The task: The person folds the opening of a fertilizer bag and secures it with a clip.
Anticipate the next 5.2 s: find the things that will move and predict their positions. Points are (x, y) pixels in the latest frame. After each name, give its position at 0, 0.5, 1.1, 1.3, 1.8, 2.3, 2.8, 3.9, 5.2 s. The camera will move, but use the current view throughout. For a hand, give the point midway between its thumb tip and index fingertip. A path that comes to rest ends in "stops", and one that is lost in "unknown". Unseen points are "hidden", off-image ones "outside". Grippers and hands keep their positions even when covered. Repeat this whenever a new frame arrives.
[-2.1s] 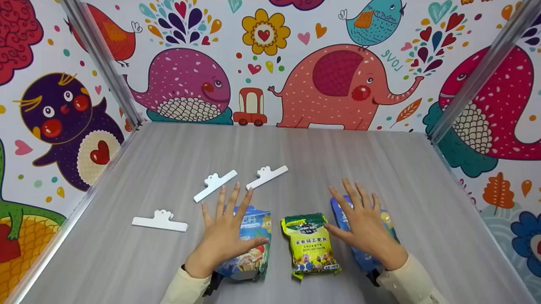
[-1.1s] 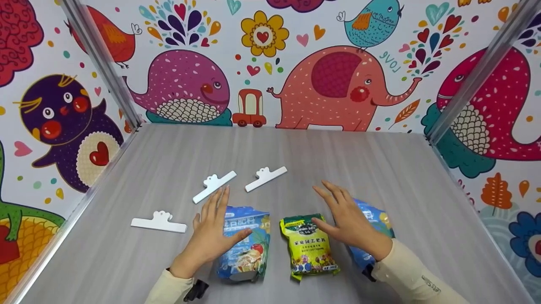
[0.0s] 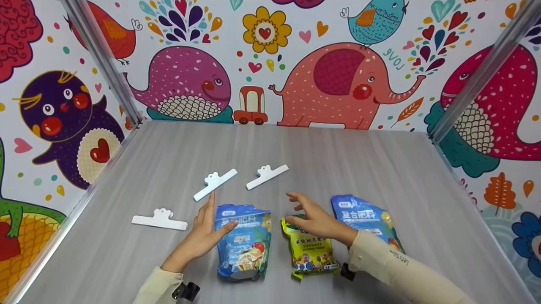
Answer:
left hand: (224, 211) (220, 212) (216, 212) (215, 212) (212, 212) (209, 213) (209, 213) (213, 213) (214, 216)
right hand: (285, 209) (278, 210) (271, 210) (269, 212) (266, 212) (268, 210) (267, 210) (263, 212) (267, 211)

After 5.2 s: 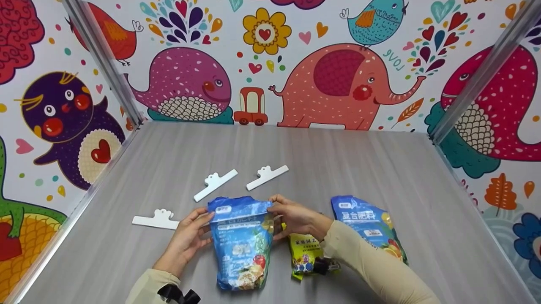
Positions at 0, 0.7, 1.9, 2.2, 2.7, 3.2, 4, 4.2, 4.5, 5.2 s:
blue fertilizer bag: (242, 243) (241, 243) (241, 242) (241, 238) (241, 234) (242, 229) (242, 225) (243, 224) (244, 221) (247, 216)
left hand: (214, 216) (213, 216) (210, 213) (210, 210) (210, 207) (211, 203) unknown
right hand: (267, 211) (266, 210) (267, 208) (267, 206) (267, 203) (269, 201) (272, 200) (273, 199) (273, 198) (276, 194)

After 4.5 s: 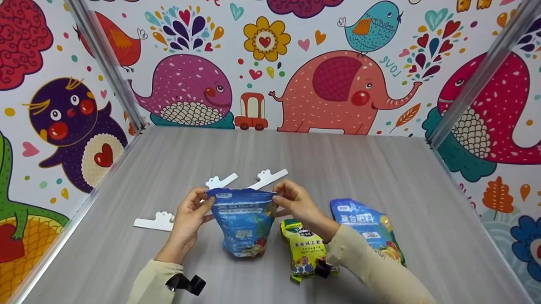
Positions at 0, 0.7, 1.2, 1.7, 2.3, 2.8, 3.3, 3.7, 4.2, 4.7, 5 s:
left hand: (214, 200) (217, 196) (217, 196) (216, 197) (216, 197) (215, 196) (224, 195) (238, 204) (239, 207) (238, 207) (234, 211)

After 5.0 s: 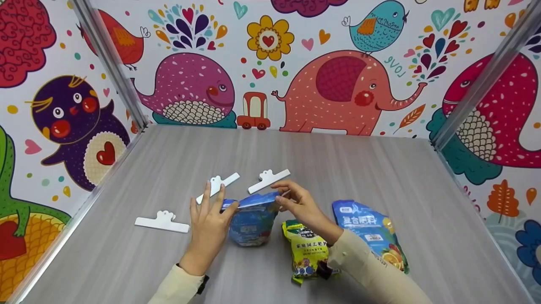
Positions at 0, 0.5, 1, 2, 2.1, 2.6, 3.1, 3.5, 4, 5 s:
right hand: (274, 196) (275, 195) (277, 194) (270, 200) (268, 200) (258, 205) (252, 211) stops

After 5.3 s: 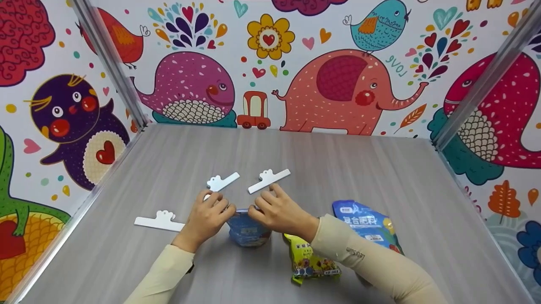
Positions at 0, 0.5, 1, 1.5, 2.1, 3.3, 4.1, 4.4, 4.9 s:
left hand: (234, 212) (232, 215) (232, 216) (230, 215) (228, 214) (226, 215) (224, 218) stops
right hand: (254, 211) (256, 211) (258, 212) (260, 213) (264, 216) (269, 214) (272, 218) stops

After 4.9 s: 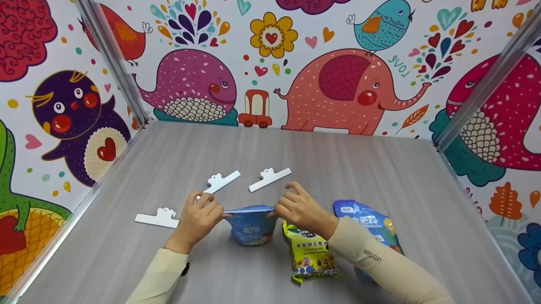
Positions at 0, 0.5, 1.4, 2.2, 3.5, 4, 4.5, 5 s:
left hand: (224, 217) (213, 217) (195, 219) (182, 220) (175, 220) (174, 223) (171, 226) (168, 226)

